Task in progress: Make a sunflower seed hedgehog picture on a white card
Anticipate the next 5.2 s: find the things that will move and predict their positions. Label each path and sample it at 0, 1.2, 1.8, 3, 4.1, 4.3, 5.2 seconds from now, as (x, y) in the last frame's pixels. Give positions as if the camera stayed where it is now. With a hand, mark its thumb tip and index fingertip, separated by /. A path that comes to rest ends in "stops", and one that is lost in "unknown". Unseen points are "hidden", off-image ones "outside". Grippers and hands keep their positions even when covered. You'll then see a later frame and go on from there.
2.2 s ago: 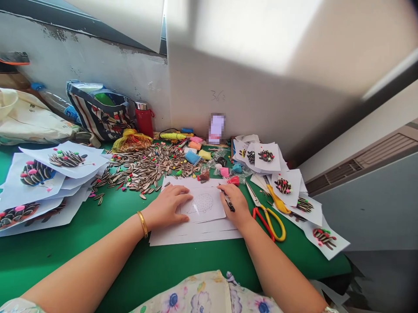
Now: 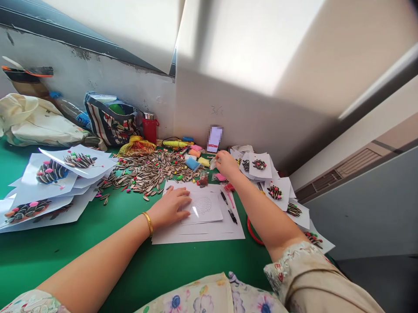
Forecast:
small clear adhesive strip: (213, 163) (211, 176) (216, 184) (200, 201) (201, 194) (200, 195) (200, 203)
left hand: (189, 213)/(192, 203) (187, 196)/(187, 195) (193, 192)/(190, 190) (197, 204)/(197, 200) (191, 192)/(192, 191) (193, 194)/(194, 194) (198, 201)/(197, 201)
right hand: (218, 162)/(215, 160) (213, 171)/(211, 171) (222, 185)/(219, 187) (205, 205)/(197, 201) (207, 199)/(205, 193) (205, 200)/(204, 195) (203, 203)/(198, 202)

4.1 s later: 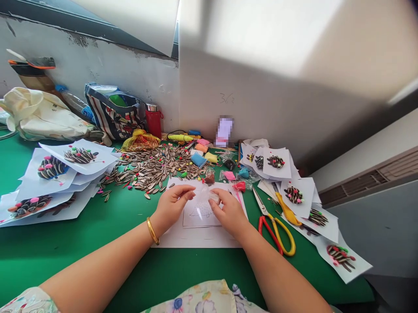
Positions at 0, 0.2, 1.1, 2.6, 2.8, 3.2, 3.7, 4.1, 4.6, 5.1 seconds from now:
small clear adhesive strip: (205, 195) (204, 195) (203, 205) (201, 205) (200, 205) (201, 206) (212, 192) (222, 187) hidden hidden
left hand: (193, 193)/(195, 191) (195, 196)/(197, 195) (200, 203)/(200, 202) (200, 208)/(200, 207) (201, 206)/(198, 209) (200, 205)/(200, 206) (195, 196)/(197, 196) (197, 191)/(197, 189) (194, 194)/(196, 192) (192, 186)/(192, 188)
right hand: (211, 201)/(209, 193) (209, 202)/(209, 196) (207, 205)/(201, 203) (204, 207)/(206, 203) (202, 206)/(205, 205) (204, 204)/(206, 205) (216, 192)/(217, 193) (229, 191)/(224, 187) (222, 194)/(218, 187) (220, 194)/(216, 188)

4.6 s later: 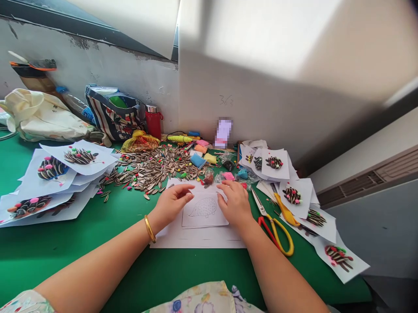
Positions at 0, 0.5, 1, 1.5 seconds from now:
red thermos bottle: (153, 124) (153, 124) (154, 121) (154, 115)
silver thermos lid: (152, 109) (152, 109) (151, 107) (149, 100)
left hand: (193, 195)/(195, 192) (191, 186)/(191, 189) (164, 123)/(151, 117) (164, 115)/(149, 109)

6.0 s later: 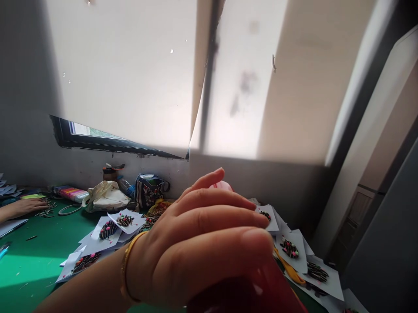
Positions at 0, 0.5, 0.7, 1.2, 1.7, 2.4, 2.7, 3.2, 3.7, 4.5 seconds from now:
red thermos bottle: hidden (219, 236) (220, 251) (214, 260) (200, 224) (177, 192) stops
silver thermos lid: hidden hidden hidden (216, 239) (204, 215) (177, 183) stops

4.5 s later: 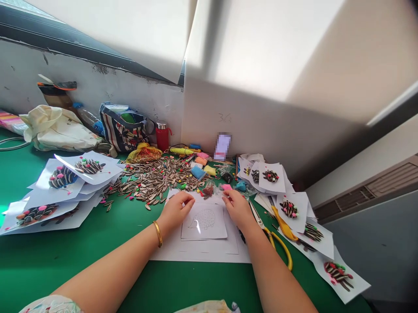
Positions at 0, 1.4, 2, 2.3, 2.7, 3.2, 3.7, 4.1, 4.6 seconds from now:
small clear adhesive strip: (220, 195) (221, 198) (201, 202) (202, 199) (203, 205) (203, 206) (207, 200) (214, 199) (204, 209)
sunflower seed with green clay: hidden (183, 180) (197, 196) (197, 201) (201, 209) (200, 206) (178, 188) hidden hidden
left hand: (194, 200)/(193, 204) (186, 181)/(183, 181) (202, 200)/(197, 199) (199, 199)/(195, 197) (203, 208)/(203, 206) (201, 204)/(199, 207) (178, 192)/(181, 188) (185, 199)/(186, 197) (206, 213)/(207, 206)
right hand: (224, 198)/(222, 195) (223, 200)/(221, 192) (200, 201)/(198, 200) (205, 200)/(205, 200) (205, 209)/(204, 209) (205, 208)/(206, 209) (209, 203)/(209, 200) (218, 198)/(216, 198) (206, 209)/(205, 212)

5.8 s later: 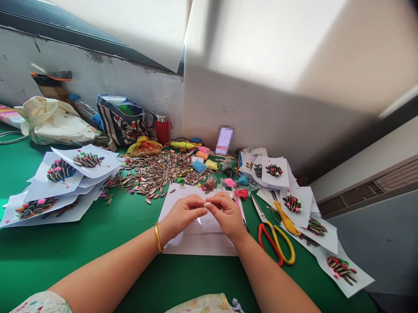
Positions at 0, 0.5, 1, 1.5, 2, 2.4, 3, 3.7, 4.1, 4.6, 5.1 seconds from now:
left hand: (209, 209)/(210, 208) (207, 203)/(205, 208) (208, 206)/(208, 213) (209, 208)/(206, 215) (206, 204)/(206, 212) (206, 204)/(203, 208) (206, 204)/(205, 206) (206, 204)/(207, 204) (205, 203)/(204, 207) (204, 204)/(204, 203) (194, 231)/(205, 206)
right hand: (207, 205)/(206, 202) (209, 204)/(206, 199) (202, 211)/(199, 205) (203, 211)/(200, 207) (204, 208)/(203, 202) (205, 206)/(205, 206) (207, 203)/(207, 205) (205, 206)/(206, 208) (204, 208)/(206, 212) (203, 207)/(205, 206) (209, 204)/(210, 203)

